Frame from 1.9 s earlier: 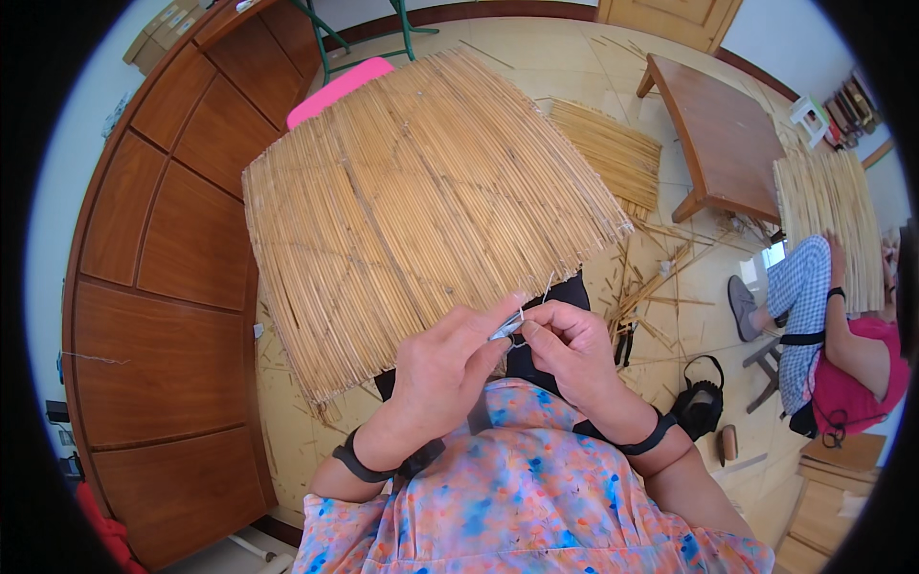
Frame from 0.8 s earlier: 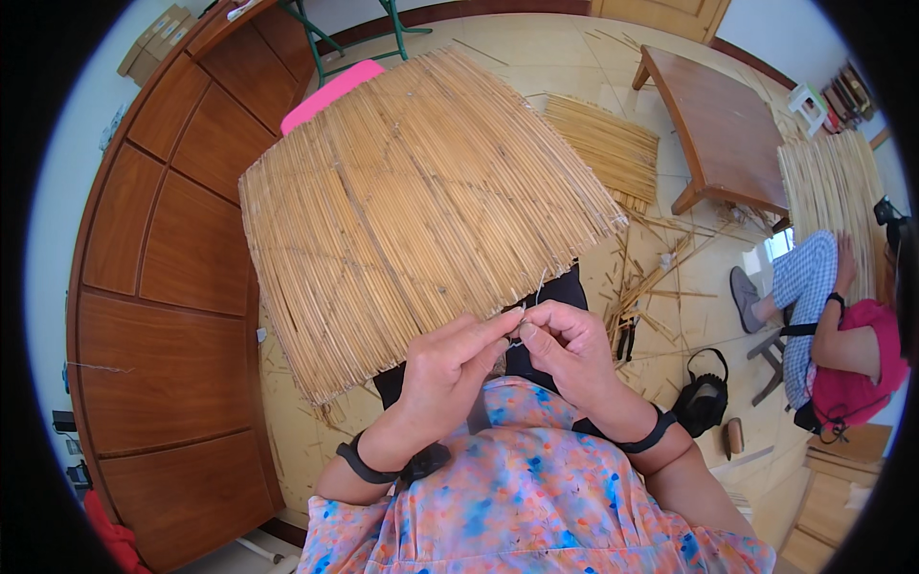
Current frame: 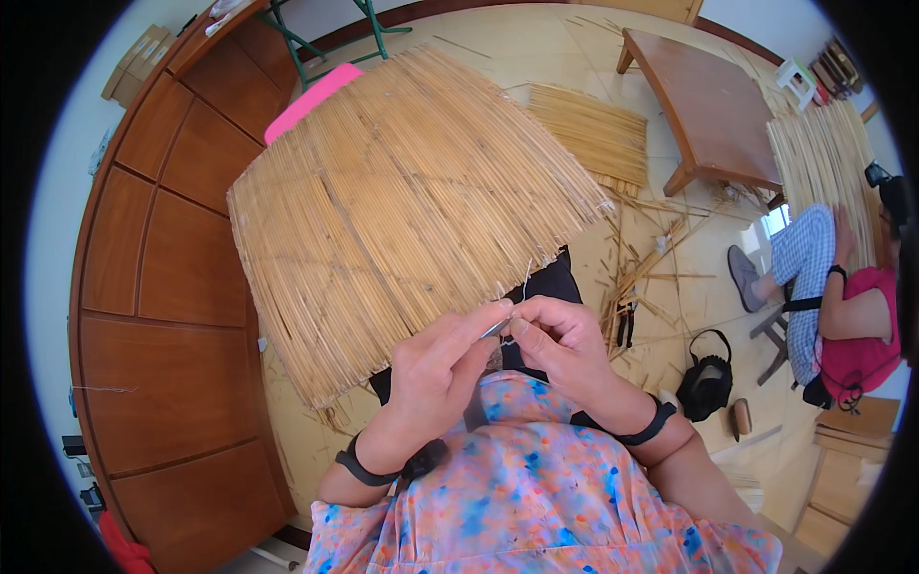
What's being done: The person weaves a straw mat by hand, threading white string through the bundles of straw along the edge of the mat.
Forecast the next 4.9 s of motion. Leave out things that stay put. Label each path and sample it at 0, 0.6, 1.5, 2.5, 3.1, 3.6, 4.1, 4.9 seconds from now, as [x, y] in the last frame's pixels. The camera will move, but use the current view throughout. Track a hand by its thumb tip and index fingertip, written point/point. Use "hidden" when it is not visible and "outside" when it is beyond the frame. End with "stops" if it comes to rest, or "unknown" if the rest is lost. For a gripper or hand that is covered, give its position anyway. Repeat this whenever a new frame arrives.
small metal thread snips with yellow handle end: [492, 329] [449, 316] [365, 340] [320, 204] stops
white string: [520, 298] [534, 290] [529, 336] [514, 327] [508, 321] [511, 317] [514, 311] [503, 327]
left hand: [490, 337]/[504, 301] [430, 318]/[435, 292] [391, 343]/[372, 309] [502, 343]/[514, 307] [493, 345]/[496, 348] [499, 359]/[512, 321] [501, 341]/[498, 312] [473, 339]/[479, 326]
right hand: [515, 325]/[503, 325] [490, 327]/[482, 325] [546, 316]/[537, 320] [519, 332]/[507, 320] [517, 327]/[510, 304] [514, 317]/[510, 313] [511, 323]/[506, 315] [506, 334]/[507, 337]

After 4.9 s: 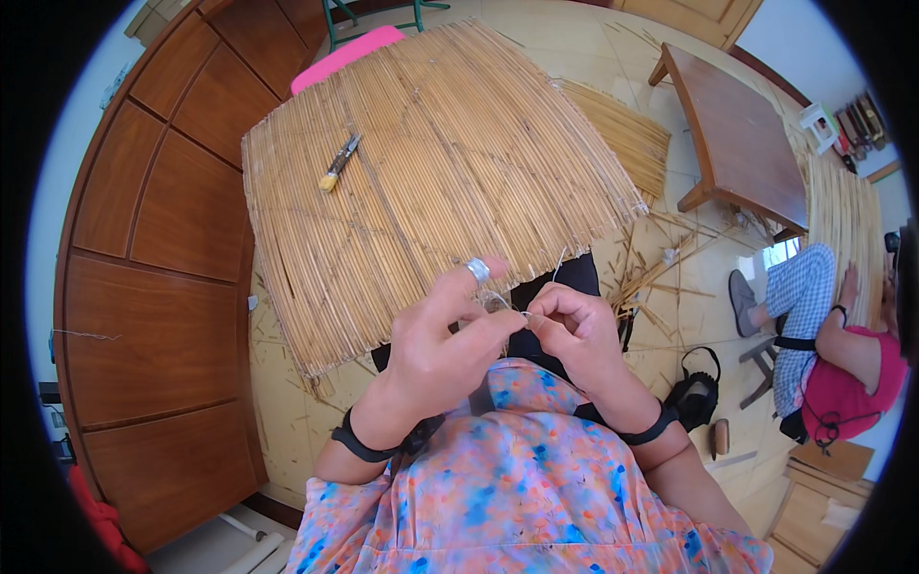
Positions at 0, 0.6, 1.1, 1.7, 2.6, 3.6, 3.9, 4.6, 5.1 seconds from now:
white string: [528, 313] [530, 314] [521, 321] [519, 315] [520, 288] [557, 268] [566, 267] stops
left hand: [498, 321]/[509, 308] [508, 326]/[514, 316] [501, 322]/[506, 319] [497, 306]/[501, 302] [505, 298]/[506, 305] [543, 276]/[541, 282] [553, 274]/[548, 277] [552, 264]/[548, 270] [551, 273]/[546, 275]
right hand: [527, 320]/[528, 323] [526, 327]/[523, 331] [528, 326]/[522, 332] [537, 314]/[545, 297] [577, 281]/[579, 264] [562, 264]/[563, 252] stops

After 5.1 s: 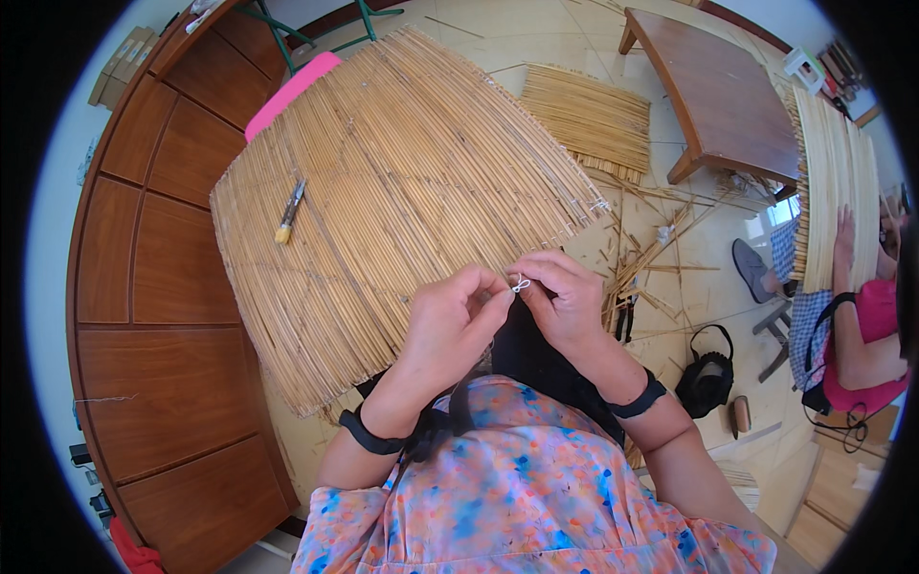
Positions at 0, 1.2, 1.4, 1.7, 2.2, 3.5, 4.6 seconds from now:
white string: [520, 284] [514, 274] [515, 272] [519, 275] [516, 274] [505, 275] [481, 275]
left hand: [504, 297]/[500, 299] [501, 280]/[495, 282] [502, 280]/[497, 283] [502, 283]/[496, 285] [501, 285]/[493, 284] [448, 312]/[444, 312] [438, 288]/[432, 284]
right hand: [519, 277]/[514, 268] [517, 278]/[519, 265] [521, 278]/[521, 266] [524, 286]/[520, 260] [529, 271]/[526, 259] [563, 240]/[567, 229] [528, 269]/[532, 262]

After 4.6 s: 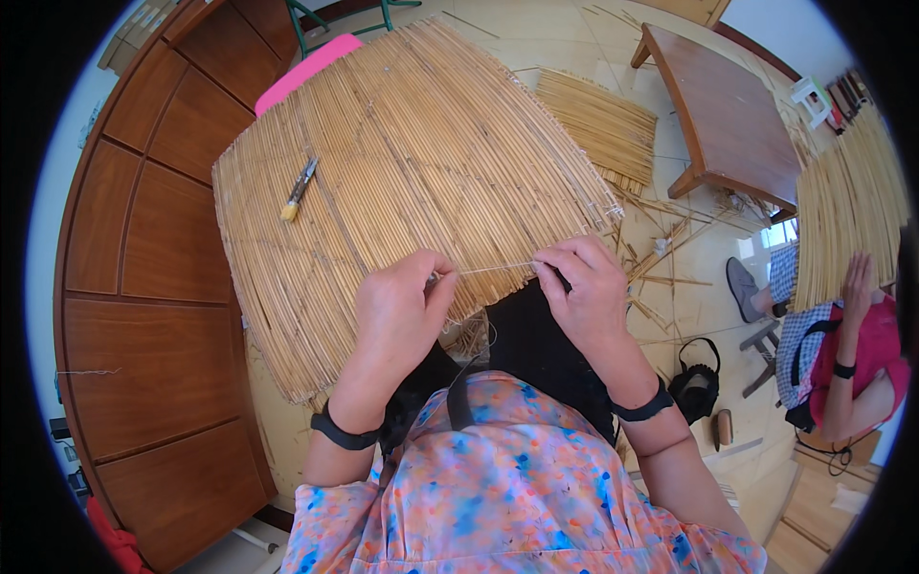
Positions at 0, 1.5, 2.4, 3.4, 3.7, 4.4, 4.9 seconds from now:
small metal thread snips with yellow handle end: [300, 189] [310, 174] [410, 216] [486, 298] [493, 273] [519, 266] [527, 266]
white string: [494, 268] [481, 256] [477, 258] [482, 257] [485, 256] [491, 257] [473, 252]
left hand: [451, 278]/[445, 273] [312, 192]/[307, 178] [397, 250]/[411, 211] [490, 310]/[486, 288] [494, 298]/[485, 268] [493, 294]/[505, 264] [503, 292]/[512, 266]
right hand: [540, 266]/[545, 260] [573, 265]/[582, 236] [548, 276]/[552, 267] [541, 282]/[551, 279] [546, 281]/[551, 265] stops

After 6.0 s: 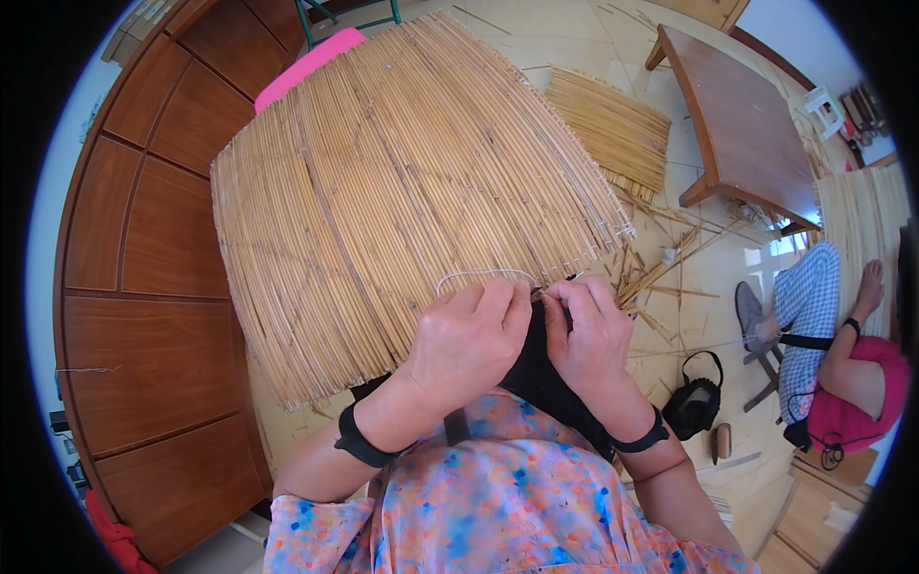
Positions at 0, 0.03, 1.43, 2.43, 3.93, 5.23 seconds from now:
small metal thread snips with yellow handle end: [533, 293] [533, 293] [524, 310] [524, 306] [503, 293] [525, 305]
white string: [487, 271] [487, 271] [495, 278] [505, 279] [500, 271] [498, 272]
left hand: [508, 319]/[521, 287] [509, 319]/[521, 287] [519, 313]/[501, 323] [513, 313]/[503, 320] [499, 301]/[491, 311] [511, 311]/[500, 314]
right hand: [550, 296]/[557, 295] [549, 297]/[557, 295] [544, 306]/[550, 301] [543, 307]/[549, 302] [567, 301]/[573, 295] [543, 317]/[548, 313]

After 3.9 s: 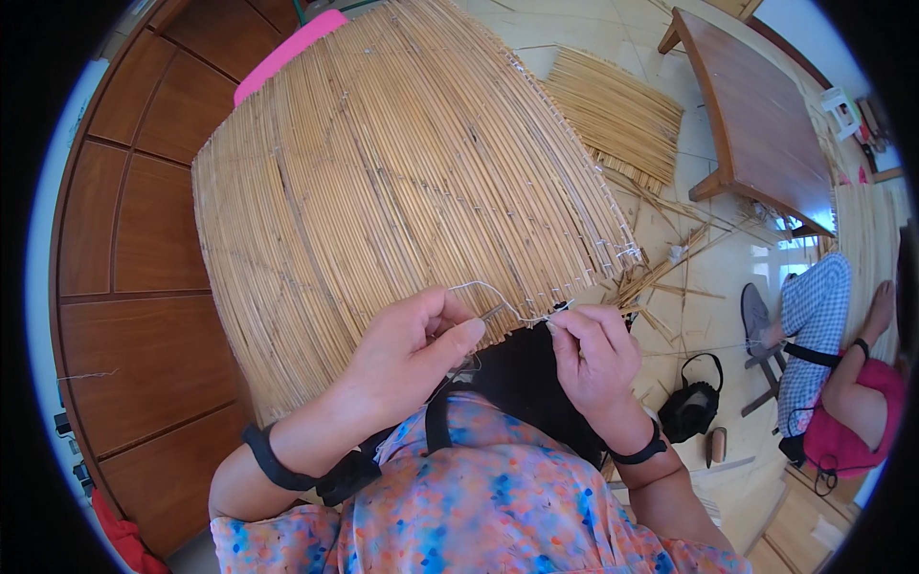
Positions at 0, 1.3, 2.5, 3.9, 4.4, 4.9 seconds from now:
small metal thread snips with yellow handle end: [482, 319] [508, 328] [509, 326] [507, 315] [330, 315] [158, 280]
white string: [484, 284] [482, 285] [482, 285] [487, 284] [460, 288] [460, 288]
left hand: [477, 328]/[469, 336] [492, 335]/[481, 336] [499, 334]/[484, 339] [488, 326]/[481, 328] [349, 322]/[353, 308] [156, 288]/[168, 280]
right hand: [557, 323]/[562, 318] [529, 340]/[533, 339] [528, 327]/[538, 320] [526, 330]/[529, 326] [620, 356]/[621, 354] [668, 293]/[669, 283]

